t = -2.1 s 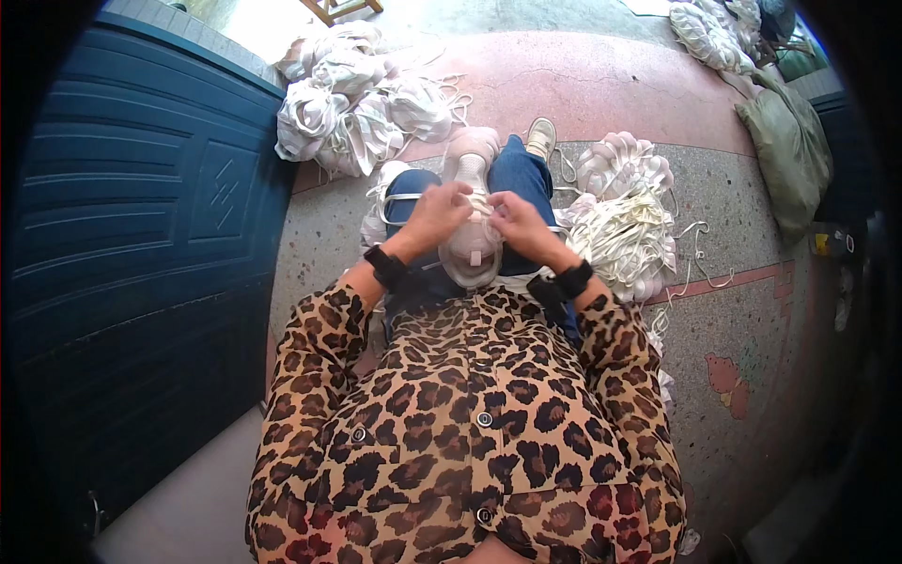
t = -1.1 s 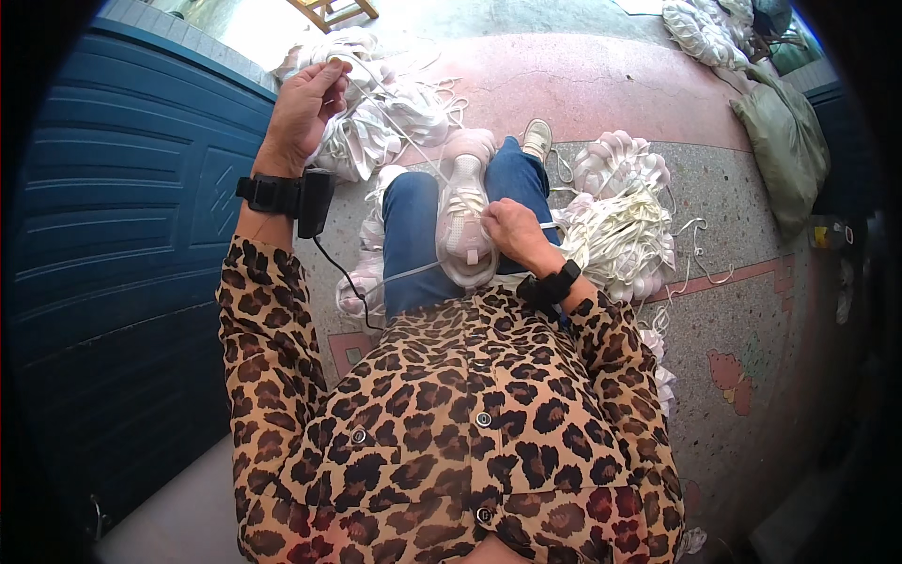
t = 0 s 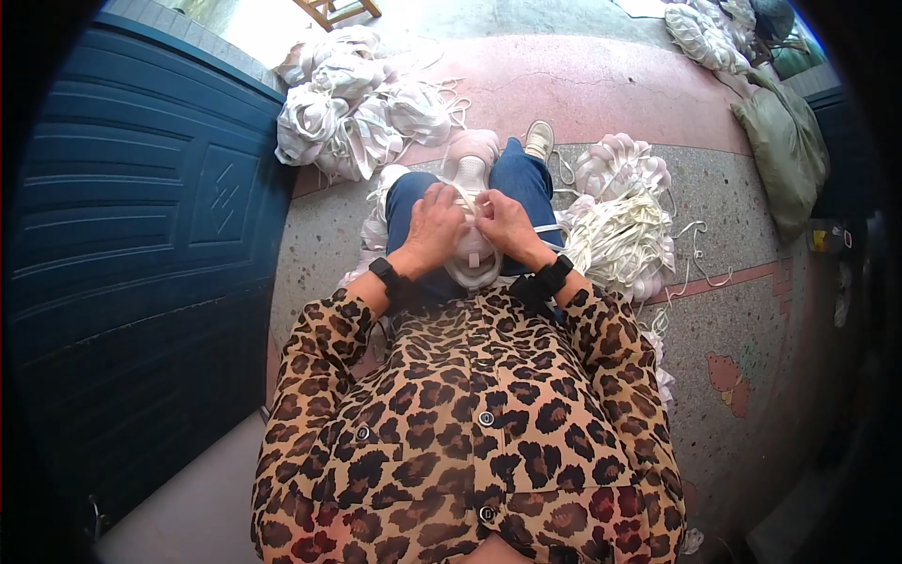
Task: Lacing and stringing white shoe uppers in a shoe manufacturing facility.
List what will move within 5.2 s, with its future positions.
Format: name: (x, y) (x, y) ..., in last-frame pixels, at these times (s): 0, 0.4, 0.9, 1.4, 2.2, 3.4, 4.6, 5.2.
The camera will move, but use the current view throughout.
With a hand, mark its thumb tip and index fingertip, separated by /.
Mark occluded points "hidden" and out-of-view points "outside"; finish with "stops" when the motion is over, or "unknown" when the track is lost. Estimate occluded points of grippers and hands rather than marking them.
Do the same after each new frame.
white shoelace: (469, 206) (448, 214) (471, 217) (471, 215) (474, 216) (471, 209) stops
left hand: (463, 230)/(457, 223) (279, 209)/(274, 204) (362, 219)/(363, 209) (391, 197)/(395, 194) (439, 236)/(445, 226) (440, 225)/(437, 226) (449, 235)/(445, 228) (432, 217)/(434, 218)
right hand: (482, 214)/(480, 203) (497, 180)/(484, 158) (704, 176)/(710, 172) (536, 186)/(527, 176) (523, 232)/(518, 219) (500, 232)/(500, 231) (502, 235)/(506, 229) (498, 231)/(494, 224)

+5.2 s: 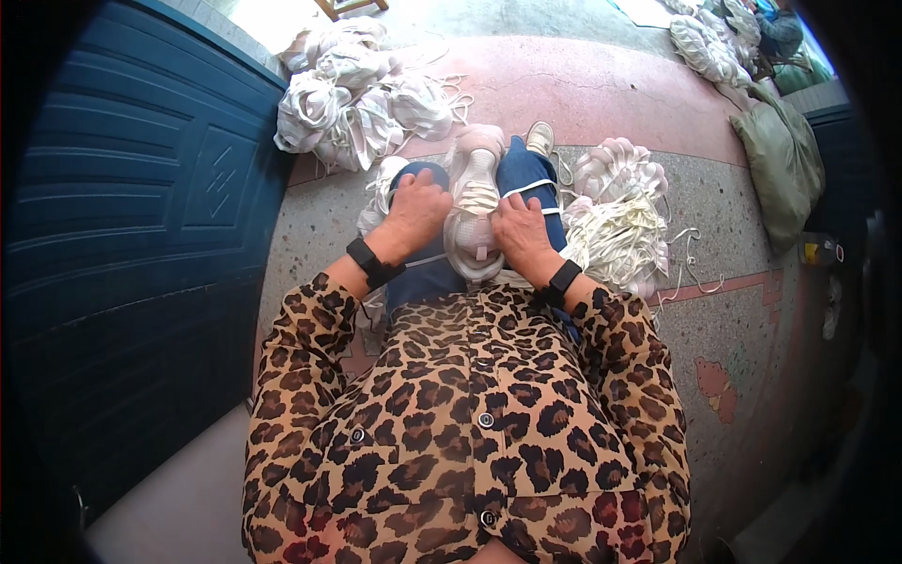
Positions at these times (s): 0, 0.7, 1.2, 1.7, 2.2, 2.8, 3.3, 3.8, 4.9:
white shoelace: (478, 202) (476, 202) (479, 198) (525, 201) (459, 200) (473, 205) (473, 207) (477, 205) (491, 207)
left hand: (437, 210)/(439, 211) (446, 214)/(440, 218) (443, 204)/(441, 205) (491, 231)/(500, 213) (308, 121)/(324, 127) (435, 227)/(434, 233) (441, 223)/(438, 229) (457, 229)/(445, 225) (500, 180)/(494, 181)
right hand: (502, 228)/(498, 221) (477, 220)/(479, 226) (462, 226)/(466, 225) (716, 161)/(691, 124) (604, 174)/(593, 182) (507, 231)/(513, 237) (505, 229)/(511, 232) (498, 238)/(511, 236) (503, 185)/(504, 180)

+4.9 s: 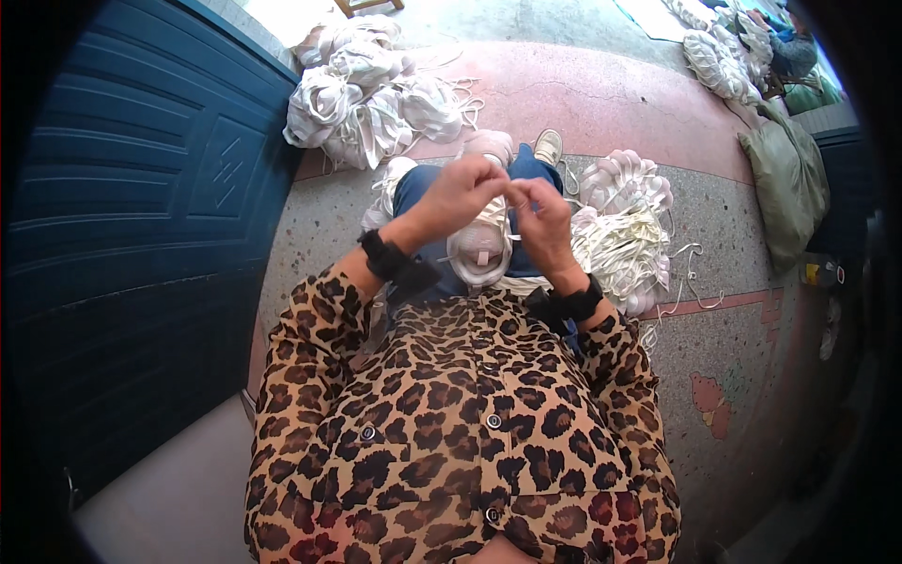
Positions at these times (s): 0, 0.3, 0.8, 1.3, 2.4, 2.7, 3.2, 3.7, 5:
strung bundle of laced white and pink shoe uppers: (479, 226) (479, 226) (475, 223) (449, 223) (265, 252) (234, 369) (320, 496) (319, 489) (319, 489)
white shoelace: (496, 214) (484, 210) (484, 210) (467, 216) hidden hidden hidden hidden hidden
tied bundle of white and pink shoe uppers: (369, 109) (369, 109) (369, 109) (369, 109) (369, 109) (369, 109) (369, 109) (369, 109) (352, 154)
left hand: (506, 188)/(500, 189) (455, 177)/(455, 173) (377, 272)/(379, 264) (375, 249)/(370, 257) (153, 266)/(156, 273) (169, 437)/(161, 447) (334, 514)/(342, 521) (228, 243)/(224, 238) (334, 223)/(343, 219)
right hand: (509, 193)/(510, 188) (545, 163)/(548, 150) (530, 241)/(530, 231) (519, 246)/(516, 239) (521, 226)/(518, 225) (495, 219)/(493, 219) (488, 212)/(486, 214) (594, 247)/(593, 236) (553, 349)/(558, 349)

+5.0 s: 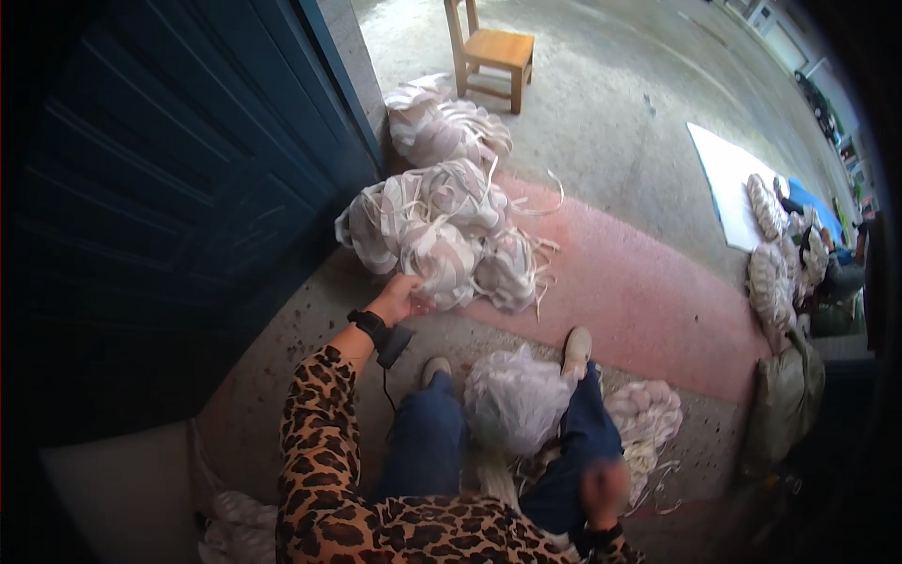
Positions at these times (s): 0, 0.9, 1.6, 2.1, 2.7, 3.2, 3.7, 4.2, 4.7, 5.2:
tied bundle of white and pink shoe uppers: (437, 233) (557, 296) (260, 336) (390, 318) (507, 394) (461, 380) (443, 340) (483, 355) (472, 338) (447, 298)
right hand: (591, 473)/(597, 474) (517, 420)/(508, 404) (608, 303)/(588, 278) (859, 249)/(836, 240) (706, 348)/(663, 354) (701, 399)/(693, 360) (606, 428)/(586, 418) (645, 465)/(610, 437) (672, 425)/(624, 402) (447, 394)/(442, 374)

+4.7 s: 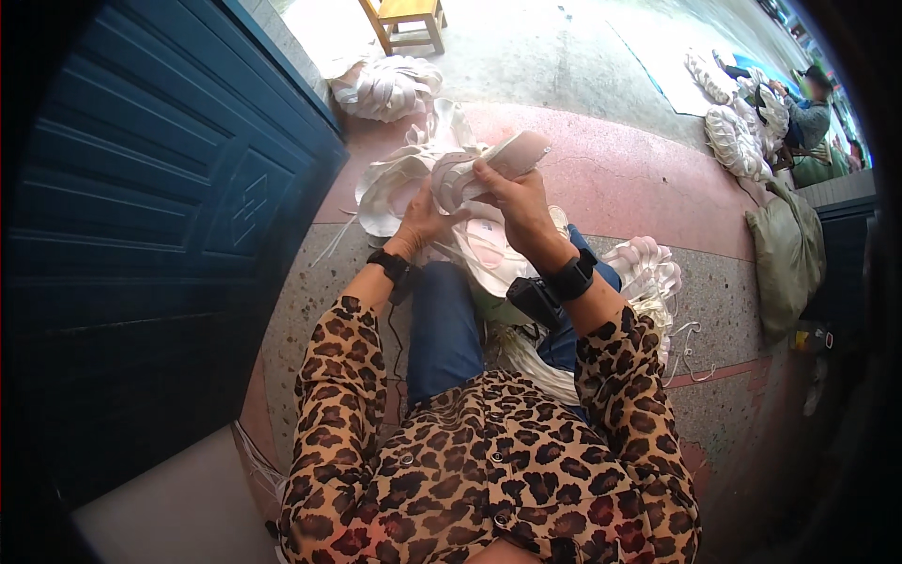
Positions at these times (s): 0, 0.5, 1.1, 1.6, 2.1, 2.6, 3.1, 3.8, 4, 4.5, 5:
tied bundle of white and pink shoe uppers: (454, 197) (439, 185) (396, 209) (405, 206) (376, 208) (392, 229) (403, 255) (401, 263) (394, 264) (384, 263) (390, 268)
left hand: (471, 213)/(449, 173) (444, 201)/(427, 195) (371, 247)/(364, 240) (389, 177)/(389, 188) (314, 132)/(311, 149) (308, 160)/(301, 181) (313, 208)/(306, 234) (311, 215)/(304, 230) (312, 211)/(305, 229) (300, 216)/(294, 235) (327, 247)/(325, 265)
right hand: (478, 165)/(472, 168) (449, 228)/(445, 222) (416, 225)/(438, 243) (420, 218)/(423, 197) (450, 221)/(446, 216) (500, 276)/(515, 274) (423, 231)/(418, 225) (465, 252)/(452, 245) (464, 324)/(460, 329) (473, 318)/(473, 303) (430, 204)/(437, 208)

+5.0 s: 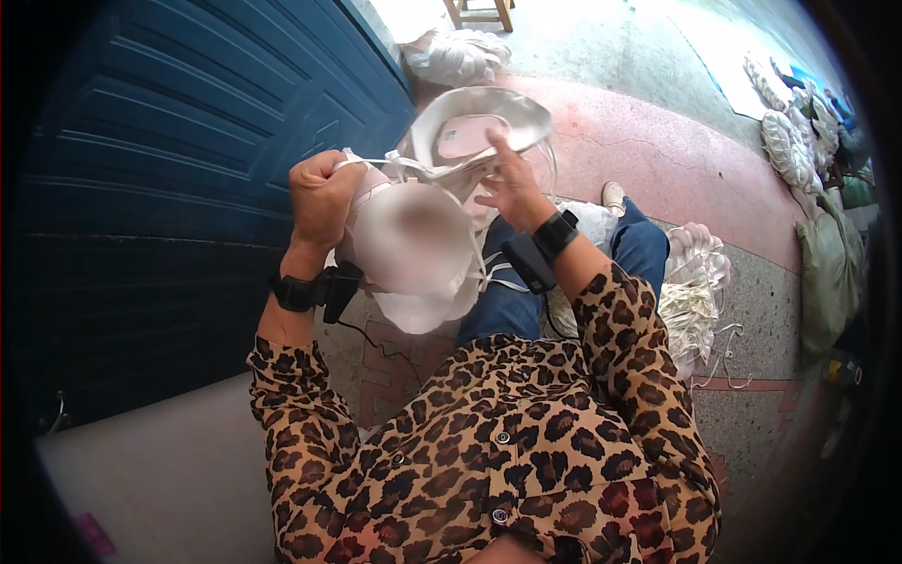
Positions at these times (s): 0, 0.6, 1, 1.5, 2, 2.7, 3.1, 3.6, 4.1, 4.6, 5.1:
tied bundle of white and pink shoe uppers: (434, 204) (423, 185) (457, 191) (476, 207) (507, 200) (484, 216) (487, 222) (488, 229) (477, 225) (505, 222) (534, 240)
left hand: (360, 167)/(355, 187) (321, 199)/(316, 216) (385, 227)/(367, 235) (494, 215)/(483, 224) (514, 231)/(501, 229) (481, 208)/(492, 219) (514, 222)/(515, 226) (474, 260)/(473, 256) (423, 203)/(420, 209) (440, 228)/(429, 230) (543, 252)/(530, 240)
right hand: (485, 140)/(492, 151) (488, 124)/(493, 124) (555, 145)/(556, 145) (581, 186)/(586, 178) (438, 261)/(431, 241) (535, 254)/(529, 258) (499, 196)/(528, 188) (505, 187)/(512, 189) (527, 180)/(526, 187) (614, 219)/(604, 213) (620, 241)/(609, 236)

